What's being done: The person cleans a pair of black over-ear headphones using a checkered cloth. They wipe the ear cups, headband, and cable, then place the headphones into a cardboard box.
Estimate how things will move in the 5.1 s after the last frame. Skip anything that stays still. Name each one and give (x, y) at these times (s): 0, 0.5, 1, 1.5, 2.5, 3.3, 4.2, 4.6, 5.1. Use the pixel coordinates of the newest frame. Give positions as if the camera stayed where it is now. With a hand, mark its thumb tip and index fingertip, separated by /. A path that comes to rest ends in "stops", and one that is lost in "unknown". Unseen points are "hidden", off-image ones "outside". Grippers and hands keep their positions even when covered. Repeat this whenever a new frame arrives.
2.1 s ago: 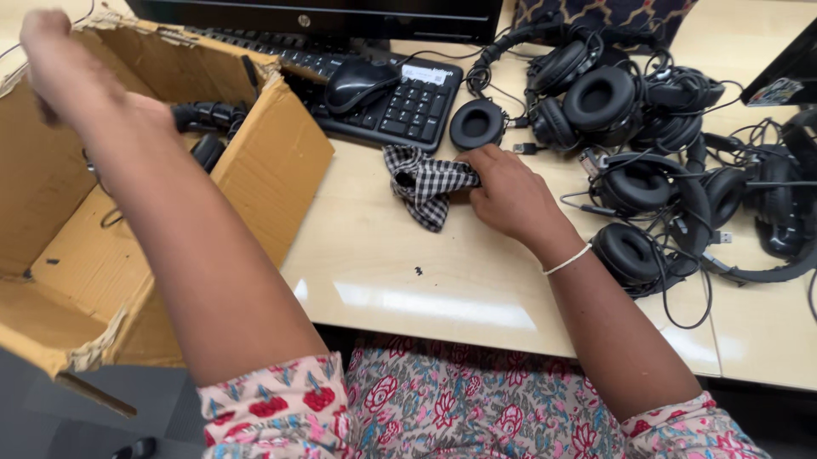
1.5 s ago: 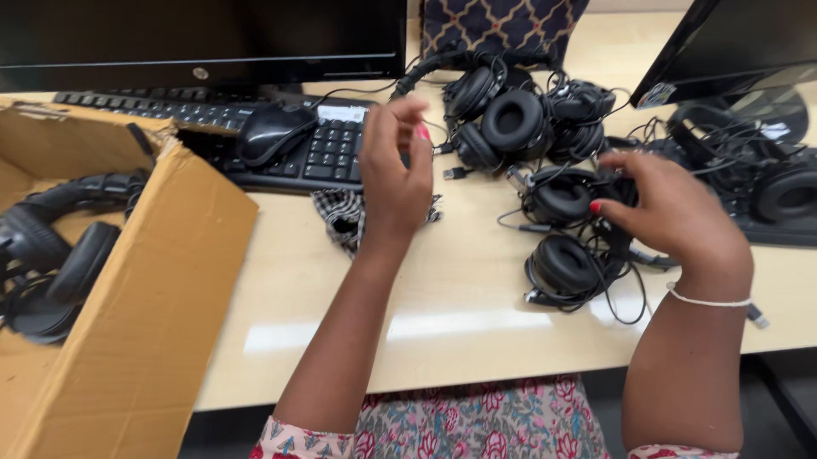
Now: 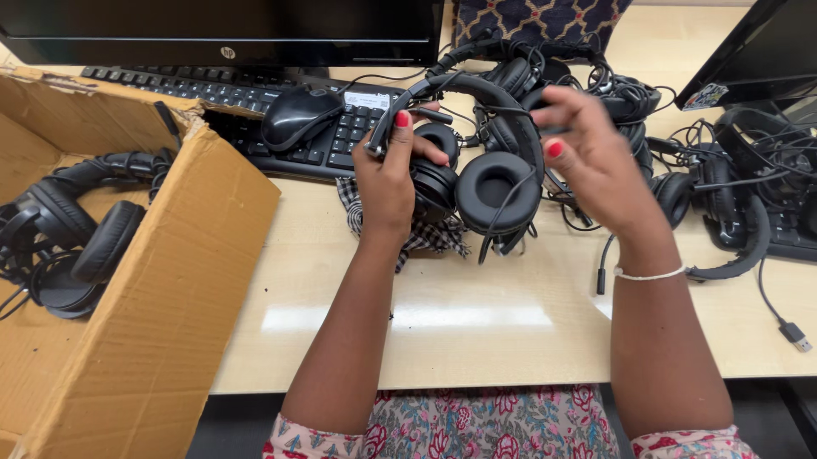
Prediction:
black over-ear headphones: (462, 159) (419, 133) (457, 138) (494, 147) (426, 129) (509, 136) (480, 141) (393, 123) (419, 125)
left hand: (406, 113)/(433, 109) (331, 113)/(358, 90) (399, 119)/(418, 100) (476, 151)/(479, 141) (352, 114)/(364, 79) (477, 161)/(464, 121) (396, 118)/(423, 113) (272, 111)/(314, 90) (325, 104)/(355, 85)
right hand: (546, 146)/(543, 98) (534, 178)/(522, 184) (568, 125)/(559, 121) (510, 177)/(517, 145) (524, 185)/(518, 179) (626, 100)/(606, 75) (570, 142)/(553, 87) (531, 189)/(524, 179) (734, 100)/(729, 80)

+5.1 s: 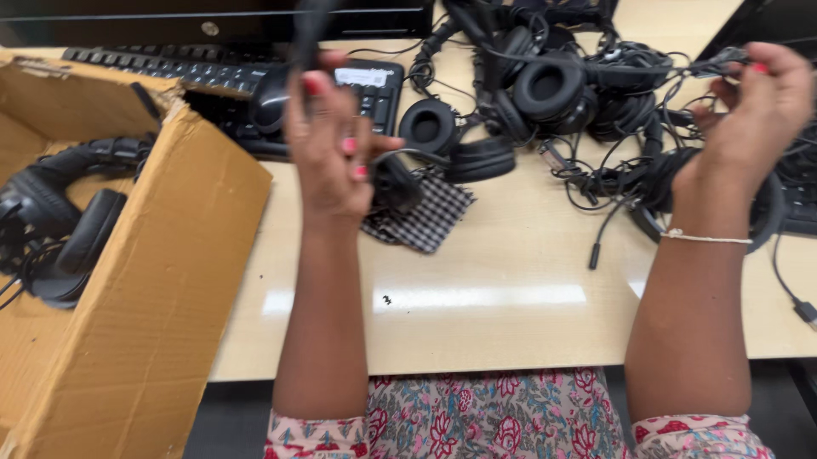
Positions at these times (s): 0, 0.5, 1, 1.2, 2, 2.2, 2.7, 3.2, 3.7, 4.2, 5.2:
black-and-white checkered cloth: (421, 214) (421, 214) (421, 214) (421, 214) (421, 214) (421, 214) (430, 212) (539, 198) (535, 184) (512, 251) (474, 218)
black over-ear headphones: (415, 102) (457, 112) (507, 106) (533, 132) (566, 136) (560, 141) (553, 142) (570, 124) (568, 128) stops
left hand: (311, 78)/(345, 58) (389, 86)/(415, 72) (461, 114)/(486, 113) (502, 138)/(505, 125) (519, 233)/(523, 157) (484, 241)/(494, 144) (407, 203)/(408, 179) (513, 176)/(517, 146) (518, 210)/(506, 151) (500, 216)/(515, 166) (460, 198)/(509, 123)
right hand: (754, 71)/(750, 48) (769, 79)/(756, 61) (515, 163)/(484, 90) (517, 150)/(506, 90) (643, 91)/(591, 63) (641, 90)/(593, 64) (633, 90)/(590, 58) (627, 92)/(587, 61) (632, 90)/(594, 58) (662, 88)/(619, 54) (646, 90)/(604, 55)

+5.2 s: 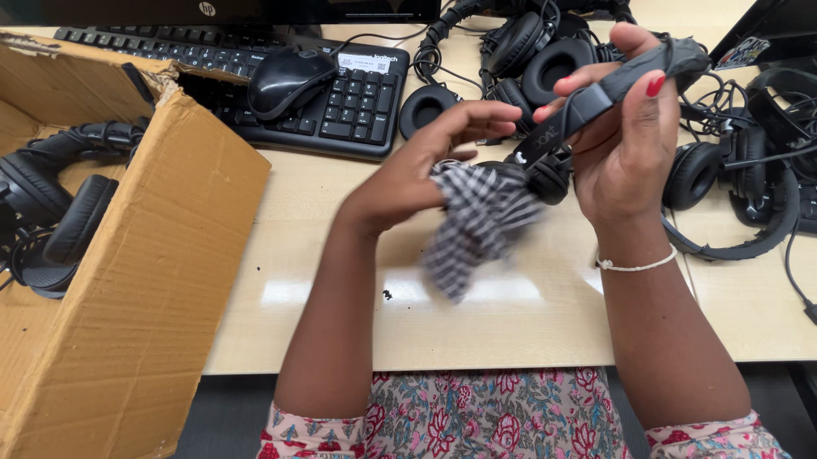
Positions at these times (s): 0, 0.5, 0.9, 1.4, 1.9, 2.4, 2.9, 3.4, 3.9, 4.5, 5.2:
black-and-white checkered cloth: (475, 219) (427, 263) stops
black over-ear headphones: (574, 128) (555, 136) (550, 138) (555, 106) (525, 107) (529, 106) (540, 107) (529, 106) (526, 109) (528, 118) (532, 110)
left hand: (460, 197)/(513, 118) (503, 176)/(503, 115) (497, 184)/(494, 161) (495, 137)/(492, 125) (480, 131)/(468, 69) (493, 133)/(485, 82) (494, 139)/(474, 79) (499, 148)/(483, 98) (482, 144)/(485, 81) (490, 151)/(505, 82) (484, 119)/(491, 93)
right hand: (659, 85)/(614, 46) (596, 93)/(574, 69) (619, 85)/(588, 62) (506, 157)/(542, 135) (516, 131)/(518, 124) (513, 161)/(513, 106) (501, 163)/(513, 96) (539, 105)/(550, 91) (534, 116)/(531, 105) (529, 147)/(528, 100) (506, 195)/(500, 134)

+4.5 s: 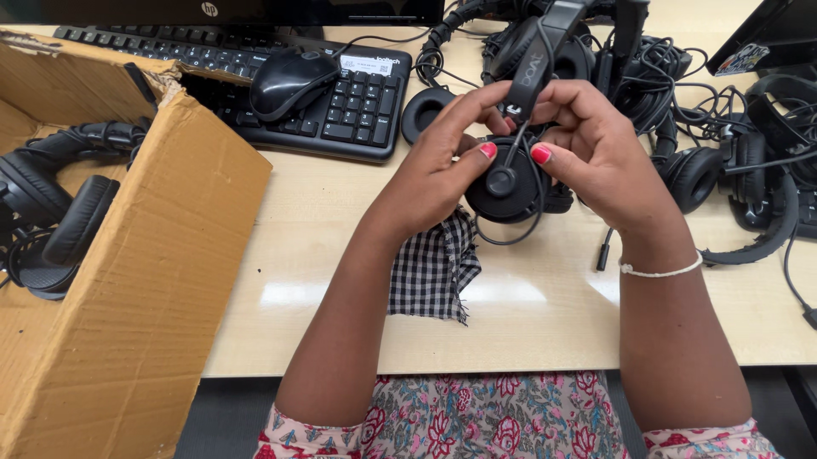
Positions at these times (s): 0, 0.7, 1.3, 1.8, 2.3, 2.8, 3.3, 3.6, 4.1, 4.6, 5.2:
black over-ear headphones: (536, 121) (541, 113) (526, 109) (460, 114) (469, 120) (463, 125) (457, 124) (484, 87) (434, 185) (443, 133) (418, 89)
left hand: (497, 153)/(513, 84) (491, 121)/(499, 94) (492, 125)/(488, 90) (400, 97)/(416, 71) (422, 122)/(449, 79) (381, 103)/(403, 40) (385, 70)/(397, 46) (364, 76)/(390, 49) (345, 81)/(388, 63) (389, 79)/(394, 46) (337, 71)/(337, 42)
right hand: (537, 150)/(535, 102) (512, 197)/(507, 136) (491, 194)/(515, 99) (513, 176)/(542, 153) (526, 147)/(549, 121) (533, 132)/(541, 134) (518, 153)/(486, 166) (471, 170)/(437, 194) (652, 66)/(619, 91) (604, 85)/(601, 61) (479, 183)/(484, 177)

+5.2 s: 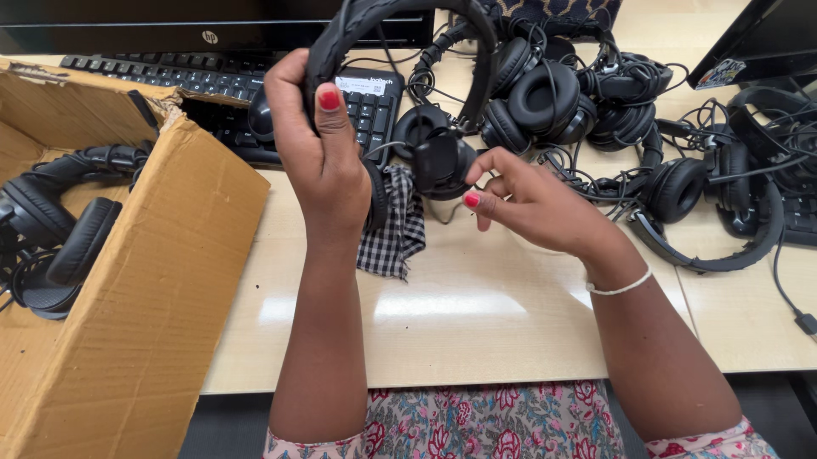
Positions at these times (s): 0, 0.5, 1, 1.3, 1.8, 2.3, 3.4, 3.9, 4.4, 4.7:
black over-ear headphones: (406, 108) (396, 109) (434, 155) (437, 156) (442, 158) (410, 109) (412, 166) (390, 138) (471, 137) (521, 132)
left hand: (328, 94)/(329, 66) (296, 87)/(311, 61) (292, 83)/(337, 70) (392, 104)/(391, 88) (403, 103)/(399, 87) (330, 88)/(334, 59) (399, 115)/(381, 47) (345, 99)/(307, 53) (475, 169)/(465, 70) (411, 127)/(408, 95)
right hand: (469, 194)/(473, 188) (459, 204)/(461, 203) (521, 129)/(511, 145) (712, 71)/(674, 83) (555, 113)/(536, 82) (475, 186)/(471, 223) (741, 82)/(701, 153) (555, 104)/(567, 103) (460, 183)/(476, 143) (559, 118)/(562, 87)

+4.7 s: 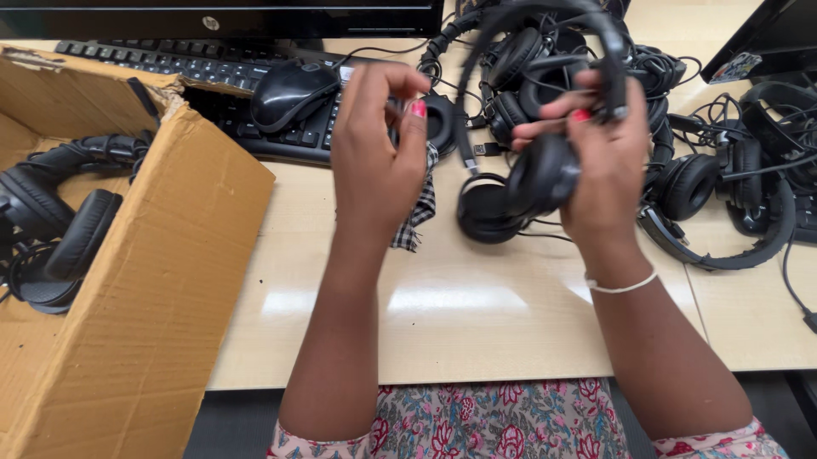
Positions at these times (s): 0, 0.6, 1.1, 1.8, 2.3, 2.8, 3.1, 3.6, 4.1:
black-and-white checkered cloth: (416, 204) (478, 185) (563, 173) (502, 166) (511, 160) (463, 198) (599, 85) (524, 118) (594, 107)
black over-ear headphones: (536, 128) (553, 121) (563, 101) (520, 141) (517, 142) (446, 134) (446, 146) (466, 191) (500, 164)
left hand: (424, 120)/(421, 88) (476, 170)/(476, 157) (552, 182)/(499, 113) (493, 172)/(477, 131) (493, 141)/(493, 97) (422, 109)/(451, 97) (409, 103)/(438, 92) (501, 165)/(519, 161) (464, 149)/(519, 129)
right hand: (575, 114)/(580, 81) (591, 101)/(584, 72) (598, 103)/(575, 79) (532, 128)/(527, 96) (526, 124)/(527, 96) (492, 170)/(474, 128) (661, 82)/(665, 71) (508, 157)/(499, 123) (616, 106)/(583, 96)

